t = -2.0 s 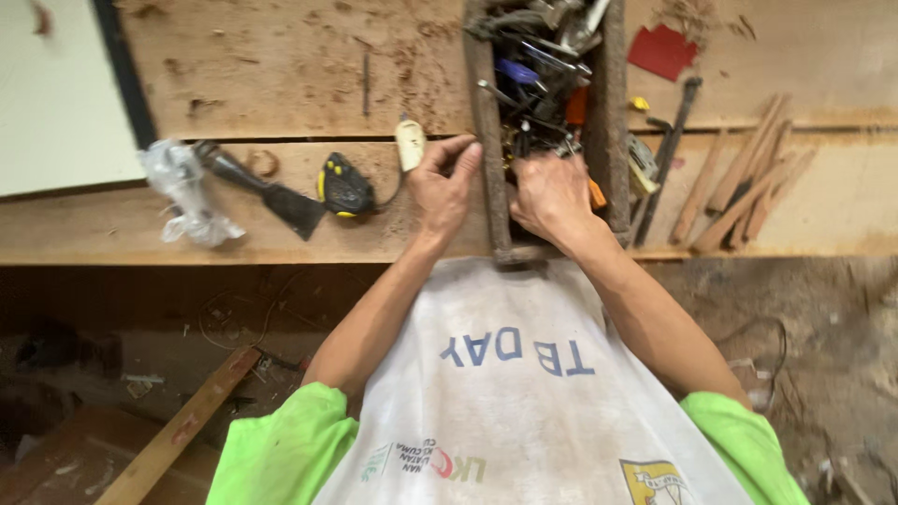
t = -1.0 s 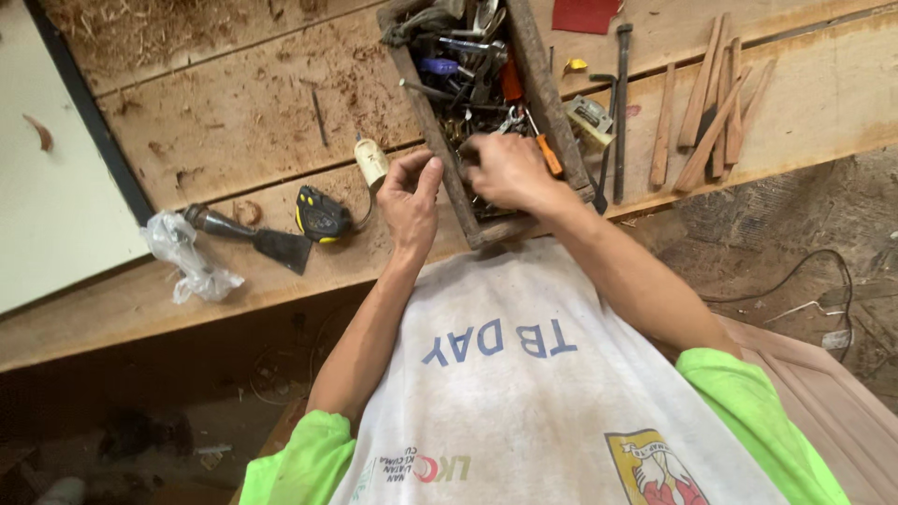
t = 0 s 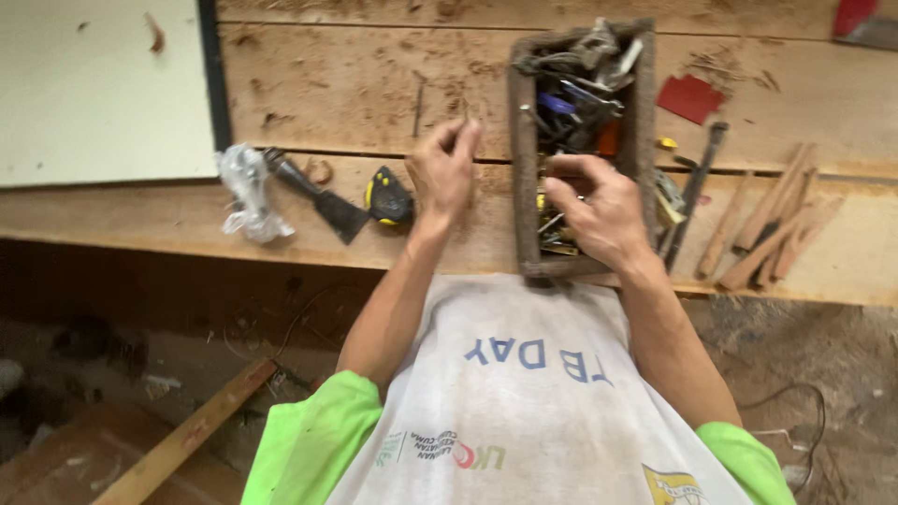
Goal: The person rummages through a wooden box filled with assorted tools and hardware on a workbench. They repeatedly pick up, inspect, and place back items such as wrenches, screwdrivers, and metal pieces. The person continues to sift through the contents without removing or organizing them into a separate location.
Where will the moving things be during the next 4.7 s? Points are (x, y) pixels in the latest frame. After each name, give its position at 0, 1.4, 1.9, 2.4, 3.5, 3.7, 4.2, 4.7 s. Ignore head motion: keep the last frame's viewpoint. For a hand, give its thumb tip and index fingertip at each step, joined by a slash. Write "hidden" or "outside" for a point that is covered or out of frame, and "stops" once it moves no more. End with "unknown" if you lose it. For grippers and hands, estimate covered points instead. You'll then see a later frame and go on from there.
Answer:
long dark nail: (464, 112) (425, 96) stops
yellow-handled screwdriver: hidden (617, 151) (590, 144) (564, 138) hidden hidden (588, 179) (588, 179)
left hand: (475, 125)/(474, 125) (541, 122)/(538, 110) (539, 123)/(536, 106) (541, 130)/(541, 116) (536, 129)/(522, 94) (536, 131)/(524, 97) (539, 128)/(539, 112) (539, 134)/(542, 126)
right hand: (548, 183)/(552, 167) (605, 160)/(617, 152) (562, 159)/(559, 150) (565, 145)/(571, 133) (578, 161)/(581, 157) (569, 201)/(564, 160) (601, 131)/(600, 124) (578, 220)/(586, 216)

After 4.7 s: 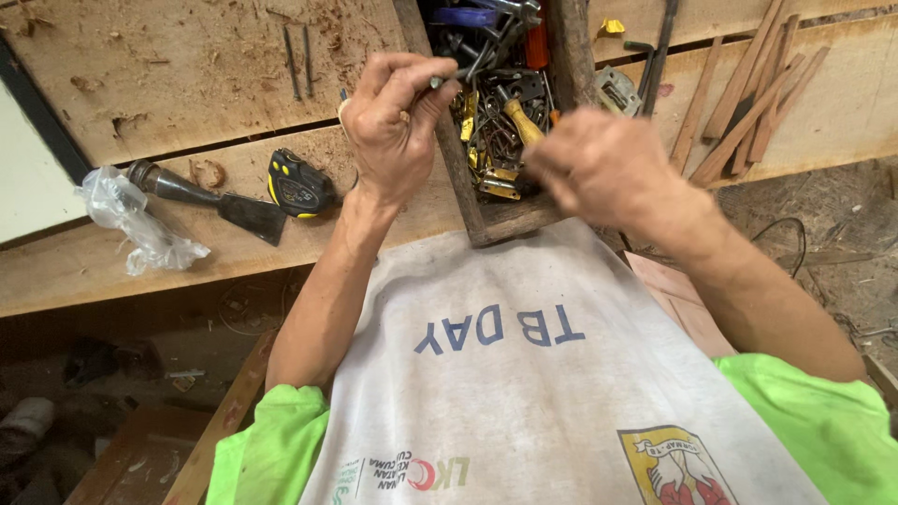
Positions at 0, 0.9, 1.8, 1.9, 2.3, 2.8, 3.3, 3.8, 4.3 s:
yellow-handled screwdriver: (522, 122) (511, 32) (509, 52) stops
thin metal rod: hidden (519, 53) (517, 78) (516, 81) hidden hidden hidden hidden (557, 124)
long steel bolt: (452, 77) (437, 19) stops
left hand: (452, 81)/(452, 69) (444, 70)/(390, 18) (444, 81)/(419, 48) (445, 82)/(421, 50) (445, 76)/(422, 47) (439, 81)/(422, 59) stops
right hand: (530, 166)/(538, 156) (534, 62)/(552, 72) (510, 114)/(530, 135) (532, 90)/(551, 112) (509, 143)/(530, 161) (501, 145)/(527, 164) (493, 128)/(514, 148) (504, 147)/(526, 161) (572, 138)/(593, 134)

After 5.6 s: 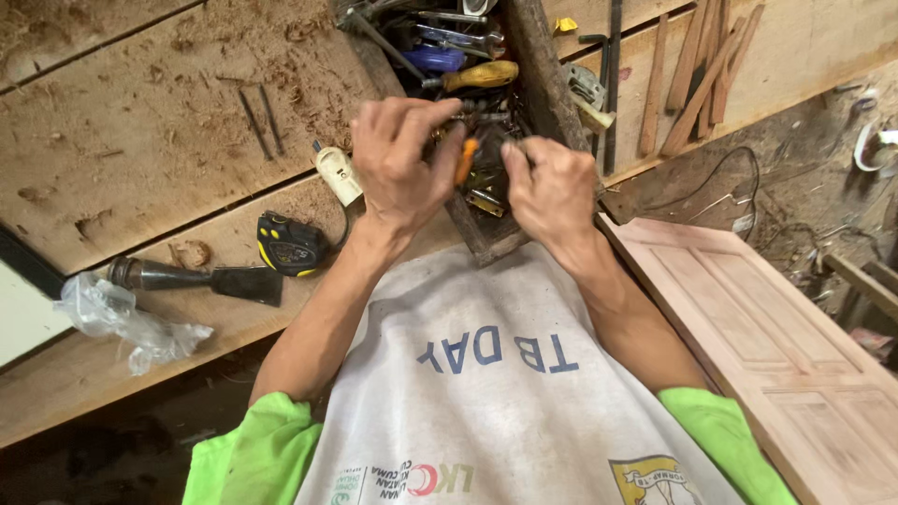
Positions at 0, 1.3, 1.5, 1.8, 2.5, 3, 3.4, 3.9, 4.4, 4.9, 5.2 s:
small orange screwdriver: (464, 159) (477, 79) (474, 64) (477, 60) (471, 73) (480, 74) (481, 91) (464, 106) (485, 92) (505, 79) (489, 99)
thin metal rod: (502, 137) (518, 127) (544, 133) (509, 89) (572, 89) hidden hidden hidden hidden (585, 108) (548, 157)
left hand: (458, 115)/(453, 98) (463, 72)/(444, 71) (466, 67)/(442, 70) (461, 71)/(442, 67) (463, 76)/(443, 70) (462, 78)/(445, 70) (461, 94)/(447, 87) (465, 119)/(454, 118) (478, 146)/(488, 100) (436, 91)/(461, 53) (457, 111)/(450, 104)
right hand: (509, 146)/(512, 159) (542, 131)/(557, 146) (555, 139)/(575, 143) (526, 96)/(549, 124) (581, 97)/(604, 109) (527, 125)/(545, 140) (529, 189)/(552, 184) (519, 168)/(544, 169) (567, 176)/(590, 167) (600, 116)/(634, 113) (563, 167)/(583, 187)

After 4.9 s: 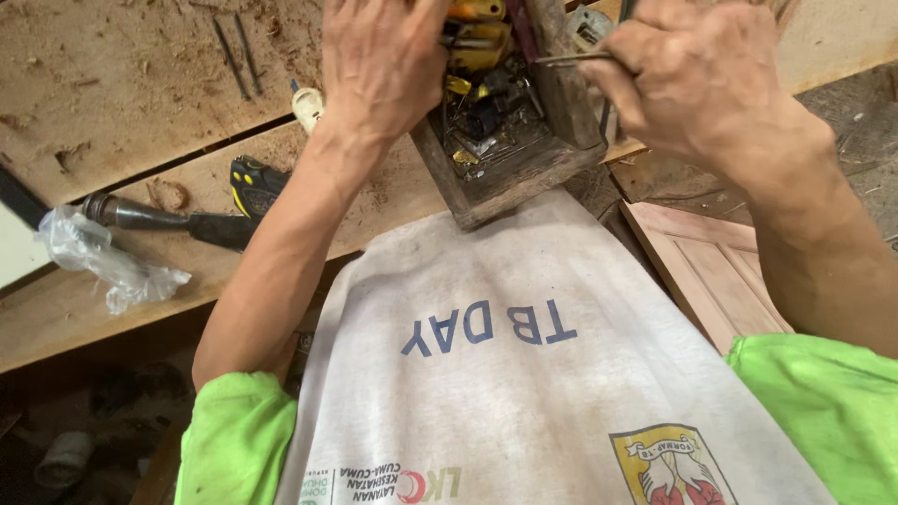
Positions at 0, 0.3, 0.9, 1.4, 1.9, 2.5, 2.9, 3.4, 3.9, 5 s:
small orange screwdriver: (460, 11) (434, 36) (445, 48) (452, 23) outside stops
thin metal rod: (568, 59) (531, 119) (557, 128) (581, 135) (552, 108) (517, 73) (532, 81) (553, 91) (574, 102) (536, 124)
left hand: (407, 38)/outside (426, 61)/(415, 50) (419, 51)/outside (417, 71)/outside (404, 45)/outside (413, 43)/outside (423, 45)/outside (420, 38)/outside (396, 26)/outside (426, 46)/outside
right hand: (583, 68)/(625, 66) (546, 131)/(569, 156) (494, 132)/(490, 147) (585, 140)/(581, 164) (481, 133)/(484, 152) (545, 95)/(546, 141) (462, 124)/(477, 139) (479, 125)/(490, 155) (584, 112)/(590, 132) (553, 142)/(564, 139)

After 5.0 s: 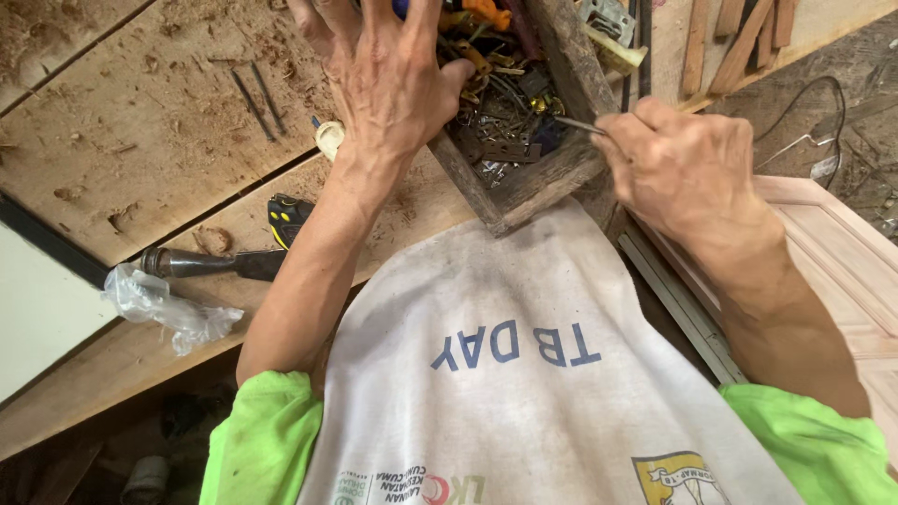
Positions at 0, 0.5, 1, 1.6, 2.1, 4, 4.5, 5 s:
left hand: (454, 59)/outside (433, 73)/(399, 13) (442, 94)/(427, 56) (447, 86)/(438, 61) (445, 89)/(436, 61) (431, 81)/(354, 34) unknown
right hand: (599, 143)/(610, 137) (609, 123)/(624, 123) (563, 120)/(583, 132) (598, 80)/(600, 89) (529, 131)/(540, 131) (602, 127)/(595, 108) (549, 141)/(520, 114) (521, 159)/(517, 142)

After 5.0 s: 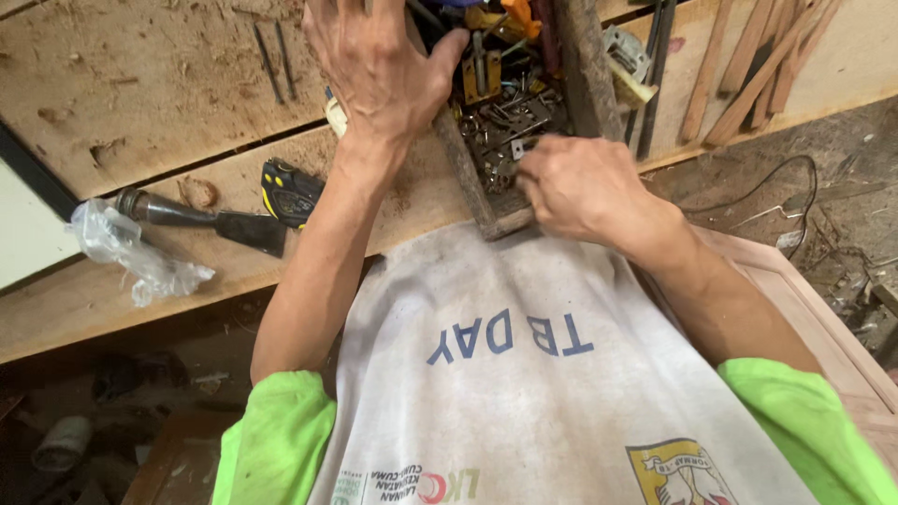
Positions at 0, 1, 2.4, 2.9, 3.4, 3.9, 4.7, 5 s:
small orange screwdriver: (521, 14) (521, 14) (521, 14) (483, 107) (488, 170) stops
blue-handled screwdriver: (456, 12) (456, 12) (456, 12) (456, 12) (437, 34) (433, 15) stops
long steel bolt: hidden (424, 10) (431, 84) (469, 83) (440, 88) (450, 106) hidden hidden
left hand: (452, 31)/outside (443, 31)/outside (412, 94)/(426, 86) (425, 144)/(415, 136) (451, 147)/(449, 148) (479, 174)/(462, 155) (503, 120)/(480, 104) (453, 108)/(447, 91)
right hand: (529, 176)/(525, 160) (523, 166)/(496, 126) (587, 133)/(602, 133) (530, 130)/(506, 92) (502, 138)/(468, 72) outside outside (500, 44)/(484, 22)

